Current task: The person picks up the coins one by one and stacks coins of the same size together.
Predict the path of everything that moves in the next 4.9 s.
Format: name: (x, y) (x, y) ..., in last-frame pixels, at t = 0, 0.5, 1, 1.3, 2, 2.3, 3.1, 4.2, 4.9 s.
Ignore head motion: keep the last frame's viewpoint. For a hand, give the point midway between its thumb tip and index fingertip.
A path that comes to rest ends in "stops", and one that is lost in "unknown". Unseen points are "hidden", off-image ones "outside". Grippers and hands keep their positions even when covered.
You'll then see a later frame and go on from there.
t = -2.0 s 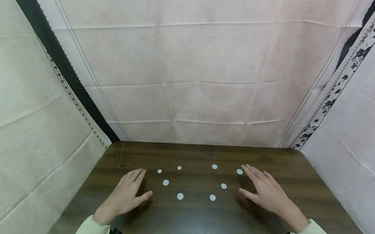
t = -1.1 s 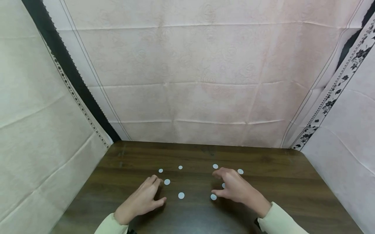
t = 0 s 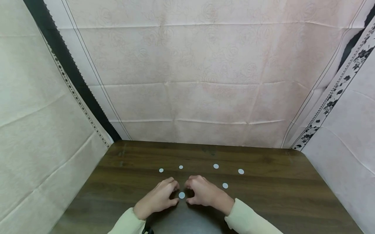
large silver coin: (182, 195) (182, 195) (181, 195) (181, 194) (183, 201) (186, 204) (191, 211) stops
left hand: (178, 195) (178, 197) (178, 196) (178, 196) (180, 202) (183, 206) (188, 213) stops
right hand: (185, 196) (183, 197) (182, 197) (182, 198) (186, 204) (189, 208) (194, 215) (209, 201) (214, 198)

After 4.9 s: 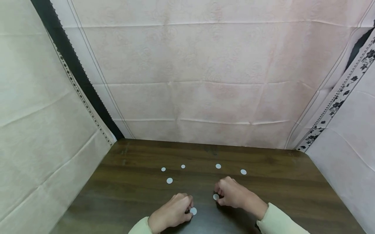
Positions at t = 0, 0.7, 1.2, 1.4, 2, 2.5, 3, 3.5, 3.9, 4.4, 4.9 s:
large silver coin: (216, 197) (215, 197) (215, 196) (215, 196) (216, 195) (215, 196) (213, 198) (210, 200) (205, 204) (200, 207) (197, 209)
right hand: (216, 198) (215, 197) (215, 199) (215, 199) (215, 197) (213, 198) (212, 199) (209, 202) (205, 205) (199, 208) (197, 211)

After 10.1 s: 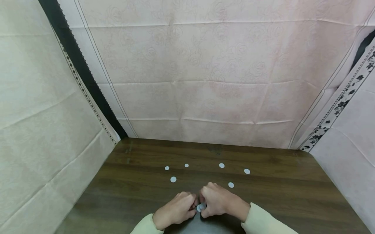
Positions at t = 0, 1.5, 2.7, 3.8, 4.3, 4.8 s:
large silver coin: (203, 206) (222, 195) hidden hidden hidden hidden
left hand: (194, 209) (195, 210) (194, 209) (175, 184) (171, 180) (174, 180)
right hand: (202, 209) (221, 195) (203, 210) stops

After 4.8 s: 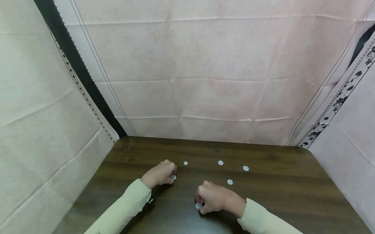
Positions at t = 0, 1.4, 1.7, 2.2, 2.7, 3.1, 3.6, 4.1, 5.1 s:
large silver coin: (173, 177) (179, 181) (180, 184) (184, 192) (186, 199) (190, 204) (193, 206) (194, 206) (198, 205)
left hand: (173, 178) (177, 183) (178, 185) (180, 193) (184, 200) (187, 206) (188, 208) (190, 208) (191, 206)

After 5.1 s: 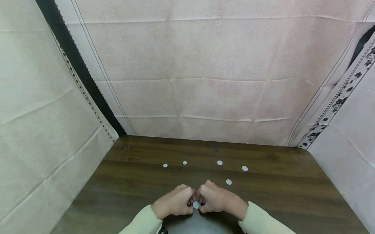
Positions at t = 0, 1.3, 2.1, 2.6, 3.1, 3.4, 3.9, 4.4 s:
right hand: (199, 206) (199, 206) (199, 206) (214, 193) (227, 187) (223, 191) stops

